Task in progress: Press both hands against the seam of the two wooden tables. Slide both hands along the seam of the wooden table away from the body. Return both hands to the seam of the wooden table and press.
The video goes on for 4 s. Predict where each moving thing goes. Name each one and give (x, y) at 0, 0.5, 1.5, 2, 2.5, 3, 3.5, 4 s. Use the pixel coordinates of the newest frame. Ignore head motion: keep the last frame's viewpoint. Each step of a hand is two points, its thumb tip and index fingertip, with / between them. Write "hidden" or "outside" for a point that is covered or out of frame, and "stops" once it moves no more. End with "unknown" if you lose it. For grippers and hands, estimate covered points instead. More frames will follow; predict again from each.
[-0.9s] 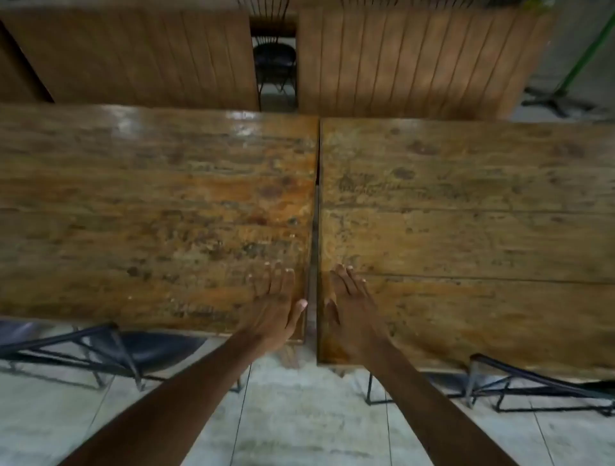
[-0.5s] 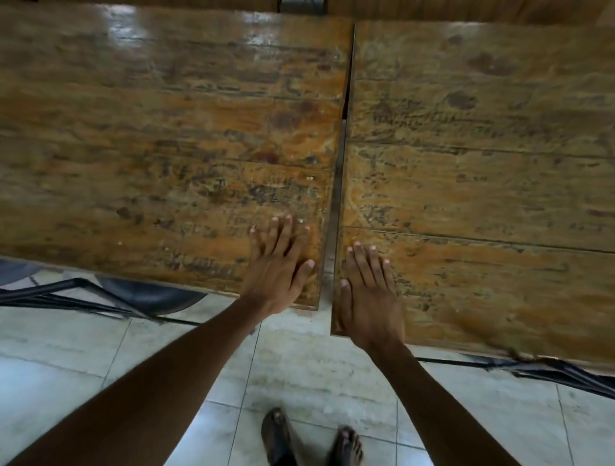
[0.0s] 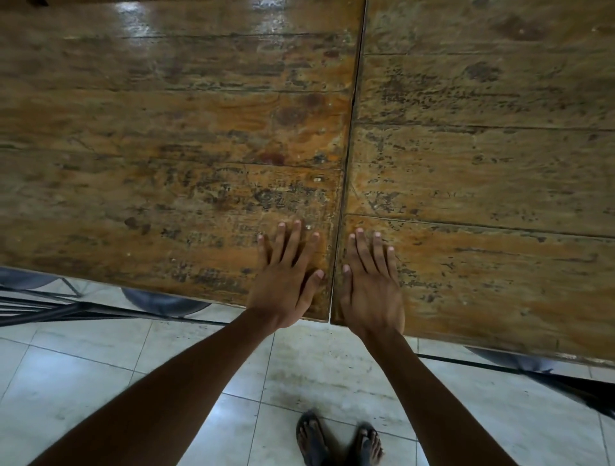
left hand: (319, 268)/(313, 234) (319, 266)/(315, 232) outside outside outside outside outside outside
right hand: (350, 267)/(358, 235) (345, 263)/(353, 231) outside outside outside outside outside outside

